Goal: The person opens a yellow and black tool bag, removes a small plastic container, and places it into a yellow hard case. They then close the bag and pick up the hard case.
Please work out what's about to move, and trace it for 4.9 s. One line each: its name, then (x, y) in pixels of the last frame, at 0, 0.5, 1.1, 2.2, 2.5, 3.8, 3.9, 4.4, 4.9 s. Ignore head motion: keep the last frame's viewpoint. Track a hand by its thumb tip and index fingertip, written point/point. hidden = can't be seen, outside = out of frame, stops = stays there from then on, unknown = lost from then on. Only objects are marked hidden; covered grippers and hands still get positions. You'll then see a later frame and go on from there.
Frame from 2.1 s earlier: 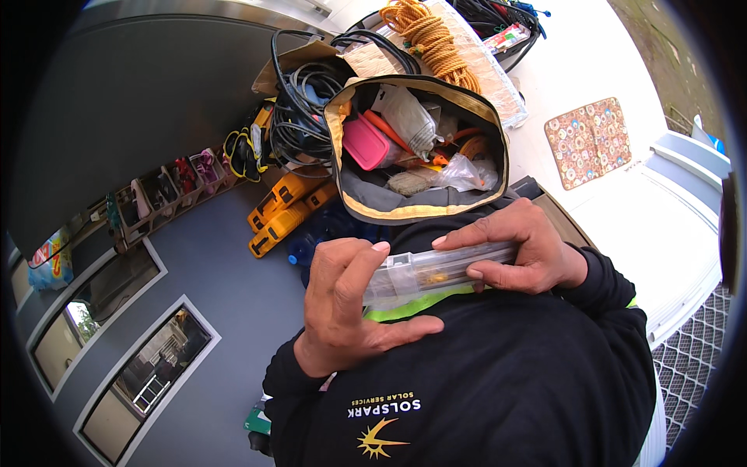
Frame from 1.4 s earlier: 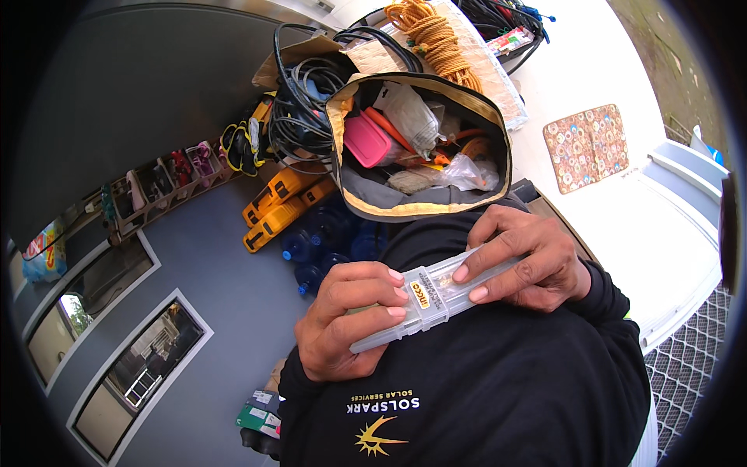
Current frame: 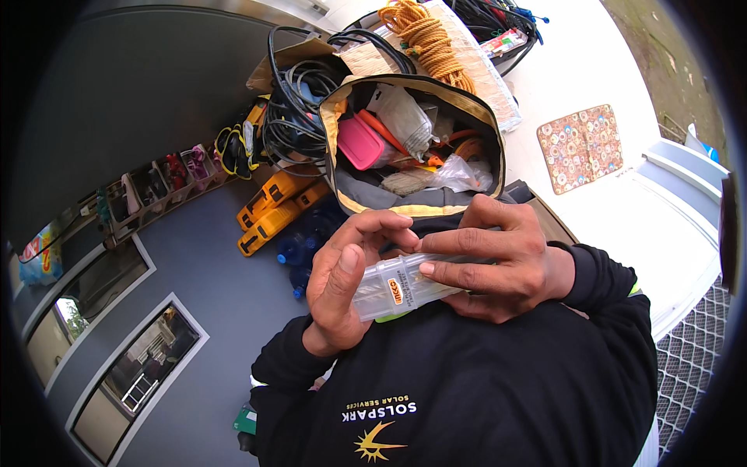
clear plastic drill bit case: (411, 284) (439, 230) (406, 154) (432, 176) stops
white plastic packet: (403, 118) (403, 118) (403, 118) (405, 143) (394, 157) (394, 149) (392, 148) (389, 147) (385, 149)
left hand: (338, 252)/(401, 225) (329, 273)/(323, 188) outside (389, 146)/(408, 120) (374, 165)/(387, 146) (402, 176)/(407, 158) (397, 169)/(399, 155) (402, 180)/(409, 164) (413, 187)/(422, 157)
right hand: (452, 286)/(428, 267) (448, 258)/(443, 204) (419, 177)/(427, 153) (481, 125)/(473, 96) (498, 130)/(486, 97) (488, 123)/(482, 95) (489, 123)/(481, 94) (430, 137)/(429, 130) (417, 133)/(405, 109)

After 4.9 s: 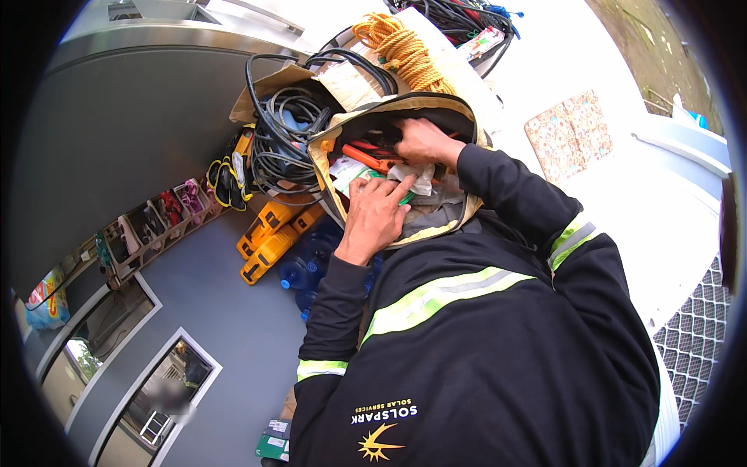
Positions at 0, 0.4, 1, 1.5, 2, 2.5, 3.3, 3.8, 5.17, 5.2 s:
clear plastic drill bit case: (423, 194) (423, 194) (423, 194) (423, 194) (423, 194) (423, 194) (423, 194) (387, 194) (394, 203) (394, 204)
small plastic container with pink lid: (335, 185) (335, 185) (335, 185) (343, 175) (359, 186) (368, 191) (394, 125) (385, 133) stops
white plastic packet: (371, 180) (371, 180) (369, 177) (369, 177) (389, 151) (397, 143) (414, 123) (420, 117) stops
left hand: (406, 208)/(411, 176) (408, 208)/(414, 176) (343, 192)/(341, 175) (386, 179)/(345, 152) (364, 186)/(343, 161) (364, 192)/(349, 172) (380, 221)/(361, 208) (329, 203)/(315, 167) (348, 176)/(353, 174) (345, 173)/(351, 171)
right hand: (404, 150)/(389, 127) (405, 141)/(383, 110) (384, 145)/(385, 134) (397, 148)/(393, 145) (392, 133)/(376, 125) (417, 160)/(399, 124) (422, 141)/(404, 102) (409, 204)/(404, 186) (423, 220)/(417, 209) (423, 219)/(417, 208)

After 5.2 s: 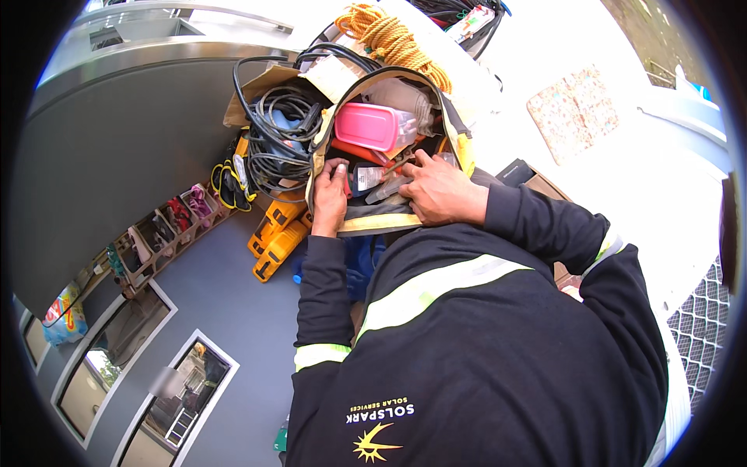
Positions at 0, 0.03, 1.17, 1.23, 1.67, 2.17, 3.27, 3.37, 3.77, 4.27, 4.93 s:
clear plastic drill bit case: (388, 189) (388, 190) (389, 182) (390, 179) (389, 174) (373, 163) (387, 152) (387, 152) hidden hidden hidden
yellow and black fabric tool bag: (390, 152) (390, 152) (390, 152) (390, 152) (390, 152) (390, 152) (391, 149) (392, 150) (388, 150) (415, 149) (422, 135)
crumpled translucent plastic bag: (415, 166) (415, 166) (415, 166) (415, 166) (415, 166) (415, 166) (415, 166) (415, 166) (415, 166) (444, 157) (422, 133)
left hand: (341, 166)/(347, 163) (339, 163)/(345, 161) (364, 194)/(357, 186) (361, 193)/(357, 184) (352, 196)/(360, 187) (374, 204)/(371, 203) (398, 185)/(394, 174) (394, 182)/(388, 171) (391, 188)/(400, 157) (430, 189)/(437, 184) (381, 157)/(391, 144)
right hand: (418, 205)/(412, 193) (418, 204)/(412, 192) (415, 188)/(414, 171) (417, 185)/(418, 171) (425, 174)/(423, 165) (407, 173)/(402, 159) (472, 241)/(455, 233) (475, 248)/(461, 235) (477, 257)/(456, 235) (504, 250)/(486, 230) (489, 252)/(472, 229)

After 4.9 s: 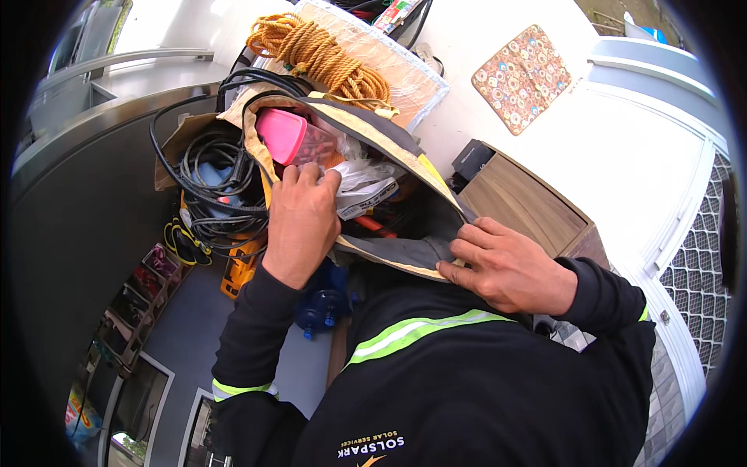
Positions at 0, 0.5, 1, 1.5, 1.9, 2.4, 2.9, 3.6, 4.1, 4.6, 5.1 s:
yellow and black fabric tool bag: (364, 189) (363, 175) (392, 174) (395, 175) (399, 166) (404, 165) (394, 170) (382, 177) (378, 184) (376, 188) (357, 190)
crumpled translucent plastic bag: (364, 181) (340, 166) stops
left hand: (325, 202)/(332, 185) (405, 223)/(403, 212) (375, 217)/(370, 212) (366, 229)/(357, 227) (369, 218)/(360, 215) (363, 223)/(361, 209) (368, 229)/(365, 214) (373, 216)/(370, 198) (370, 215)/(365, 199) (367, 210)/(362, 201) (362, 217)/(361, 209)
right hand: (468, 286)/(445, 264) (462, 279)/(442, 261) (477, 262)/(456, 248) (462, 272)/(449, 259) (464, 267)/(448, 254) (460, 260)/(442, 253) (457, 268)/(445, 260) (452, 266)/(443, 259) (448, 270)/(442, 261) (447, 270)/(438, 260) (406, 268)/(400, 229)

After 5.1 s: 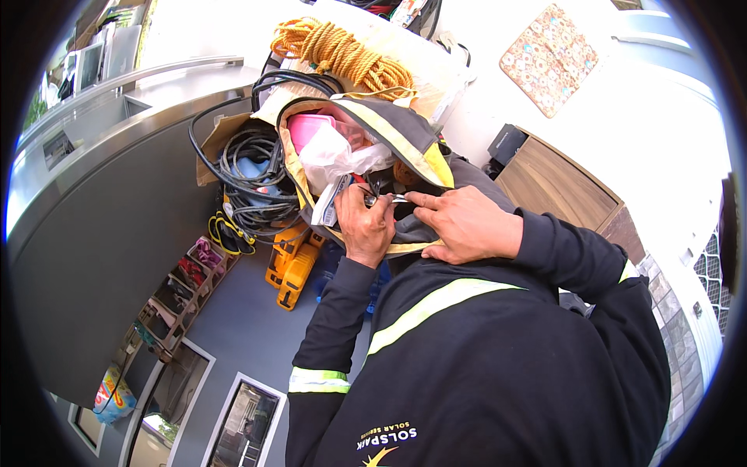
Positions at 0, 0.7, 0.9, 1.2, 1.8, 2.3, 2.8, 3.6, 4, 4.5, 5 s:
yellow and black fabric tool bag: (371, 175) (370, 175) (370, 170) (361, 163) (338, 198) (349, 222) (344, 150) (330, 227) (305, 247) (312, 254) (307, 267)
red-handled pliers: (383, 197) (387, 202) (399, 199) (399, 209) hidden hidden hidden hidden hidden hidden hidden
left hand: (390, 204)/(388, 196) (393, 214)/(390, 208) (404, 214)/(415, 198) (376, 200)/(374, 189) (244, 250)/(243, 240) (272, 262)/(254, 254) (238, 147)/(234, 140) (274, 247)/(251, 231) (280, 282)/(253, 262) (280, 269)/(271, 256) (263, 269)/(260, 262)
right hand: (432, 252)/(426, 214) (434, 254)/(431, 230) (430, 250)/(440, 231) (435, 202)/(426, 178) (464, 158)/(444, 133) (476, 155)/(442, 140) (397, 76)/(389, 54) (422, 180)/(423, 174) (404, 204)/(400, 206) (317, 245)/(310, 233) (276, 272)/(268, 278)

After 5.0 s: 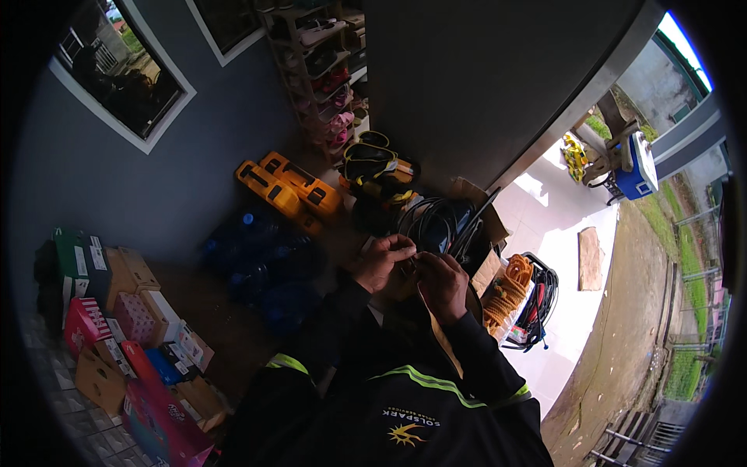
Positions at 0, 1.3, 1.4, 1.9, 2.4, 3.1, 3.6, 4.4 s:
yellow and black fabric tool bag: (426, 304) (434, 298) (430, 295) (440, 313) (448, 321) (443, 322) (321, 157) (309, 163)
left hand: (412, 248)/(414, 244) (395, 233)/(394, 226) (391, 231)/(388, 224) (384, 230)/(382, 227) (440, 341)/(459, 329) (420, 316)/(434, 316) (290, 160)/(301, 156) (299, 156)/(299, 156)
right hand: (421, 271)/(418, 261) (440, 302)/(445, 299) (454, 324)/(456, 320) (471, 385)/(477, 383) (473, 385)/(477, 385) (503, 384)/(500, 382) (403, 292)/(402, 292) (364, 351)/(369, 357)

